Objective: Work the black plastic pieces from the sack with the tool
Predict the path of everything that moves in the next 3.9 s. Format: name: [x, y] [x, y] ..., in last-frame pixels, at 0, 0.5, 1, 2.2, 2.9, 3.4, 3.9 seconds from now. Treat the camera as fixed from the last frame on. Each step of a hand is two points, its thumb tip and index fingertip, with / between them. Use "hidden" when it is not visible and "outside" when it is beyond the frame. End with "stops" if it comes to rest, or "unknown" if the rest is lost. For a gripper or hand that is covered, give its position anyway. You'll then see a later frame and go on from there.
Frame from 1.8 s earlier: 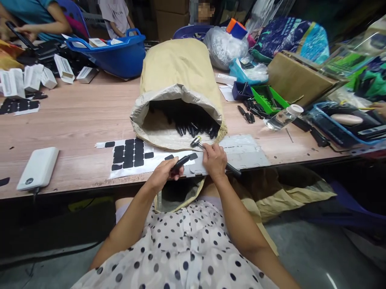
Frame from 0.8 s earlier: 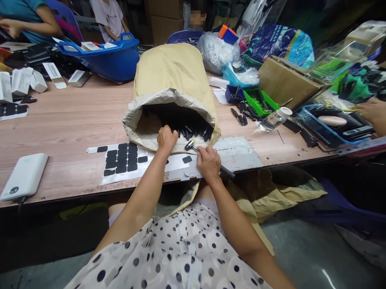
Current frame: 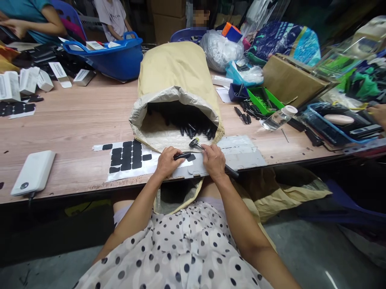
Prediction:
small hammer with black handle: [212, 157] [206, 165] [203, 163] [212, 157] stops
black plastic piece: hidden hidden hidden hidden [184, 135] [182, 141] [183, 157]
left hand: [181, 158]/[182, 156] [182, 158]/[183, 156] [183, 158]/[183, 157] [171, 194]/[173, 192] [185, 137]/[185, 136] [179, 145]/[182, 142] [183, 159]/[182, 157]
right hand: [204, 150]/[200, 146] [201, 159]/[195, 154] [197, 159]/[191, 153] [203, 151]/[200, 147] stops

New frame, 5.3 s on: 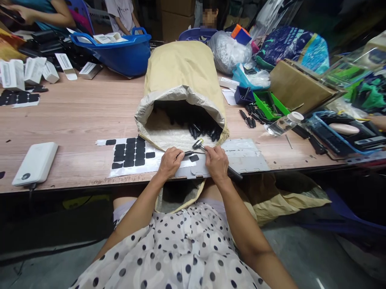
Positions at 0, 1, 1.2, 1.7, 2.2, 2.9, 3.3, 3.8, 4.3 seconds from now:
small hammer with black handle: [215, 159] [214, 158] [215, 159] [214, 159] [213, 159] [214, 160] [208, 164] [208, 163] [214, 159]
black plastic piece: [186, 153] [179, 194] hidden hidden hidden hidden hidden hidden hidden
black plastic piece: hidden hidden hidden hidden [185, 132] [184, 156] [184, 156] [185, 156] [187, 150]
left hand: [182, 153]/[184, 158] [177, 194]/[177, 194] [172, 194]/[173, 196] [191, 137]/[192, 141] [184, 137]/[185, 136] [184, 158]/[185, 156] [184, 158]/[186, 156] [185, 158]/[186, 156] [181, 150]/[182, 160]
right hand: [208, 151]/[203, 146] [206, 153]/[203, 148] [206, 153]/[203, 147] [205, 153]/[202, 147] [205, 153]/[201, 147] [206, 154]/[202, 148] [203, 160]/[196, 153] [202, 158]/[195, 151] [205, 152]/[202, 147]

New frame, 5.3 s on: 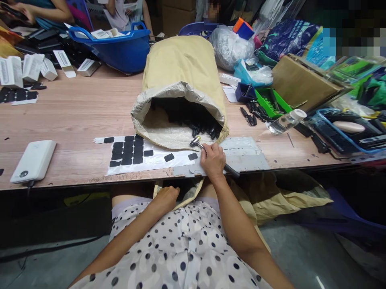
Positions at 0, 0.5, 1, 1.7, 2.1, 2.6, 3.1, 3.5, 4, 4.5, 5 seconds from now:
small hammer with black handle: [212, 157] [212, 157] [211, 157] [213, 158] [209, 165] [204, 169] [215, 158] stops
black plastic piece: hidden hidden [190, 128] [184, 155] [183, 155] [182, 156] [184, 156] [185, 154] hidden hidden hidden
left hand: [170, 197]/[176, 197] [197, 138]/[199, 140] [189, 131]/[190, 126] [183, 158]/[185, 155] [184, 156]/[187, 154] [182, 158]/[187, 154] [182, 159]/[185, 155] [183, 155]/[185, 156] [170, 192]/[173, 195] [192, 160]/[192, 168] [186, 137]/[186, 136]
right hand: [203, 150]/[201, 146] [203, 150]/[201, 146] [202, 150]/[200, 146] [205, 151]/[201, 147] [202, 160]/[195, 151] [196, 162]/[188, 155] [205, 151]/[201, 146] stops

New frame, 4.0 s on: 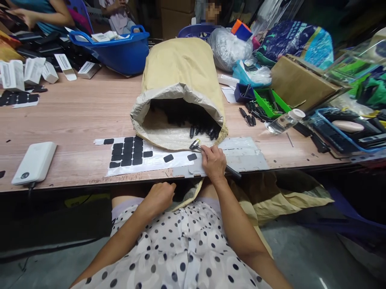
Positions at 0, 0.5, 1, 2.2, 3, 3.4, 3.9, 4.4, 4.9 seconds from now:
small hammer with black handle: [213, 159] [213, 159] [213, 159] [208, 166] [213, 158] stops
black plastic piece: hidden hidden [188, 133] [185, 156] [187, 157] [188, 164] hidden hidden hidden
left hand: [170, 193]/[173, 196] [192, 161]/[192, 169] [185, 138]/[186, 137] [184, 159]/[185, 156] [184, 162]/[184, 159] [184, 168]/[185, 166] [173, 197]/[178, 198] [180, 117]/[177, 117] [183, 139]/[183, 138]
right hand: [204, 152]/[200, 147] [203, 152]/[199, 147] [202, 152]/[199, 147] [200, 161]/[193, 153] [204, 150]/[201, 146] stops

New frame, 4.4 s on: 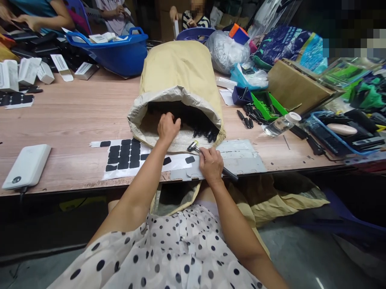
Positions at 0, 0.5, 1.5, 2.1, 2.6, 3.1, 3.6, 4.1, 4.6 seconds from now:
black plastic piece: hidden [182, 138] [182, 156] [184, 155] [184, 150] [178, 195] hidden hidden hidden
left hand: [178, 120]/[175, 119] [181, 141]/[180, 140] [182, 158]/[182, 158] [183, 157]/[183, 157] [178, 151]/[178, 160] [178, 197]/[178, 198] [168, 198]/[175, 198] [181, 130]/[183, 131] [171, 133]/[169, 134]

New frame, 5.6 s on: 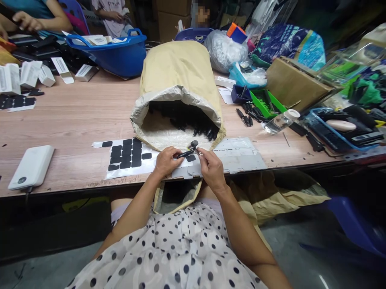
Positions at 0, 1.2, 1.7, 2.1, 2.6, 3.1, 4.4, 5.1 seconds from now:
left hand: [181, 158]/[182, 156] [180, 153]/[182, 156] [179, 152]/[179, 159] [173, 193]/[175, 197] [175, 192]/[180, 189] [173, 126]/[179, 119] [180, 156]/[182, 152] [181, 156]/[183, 153]

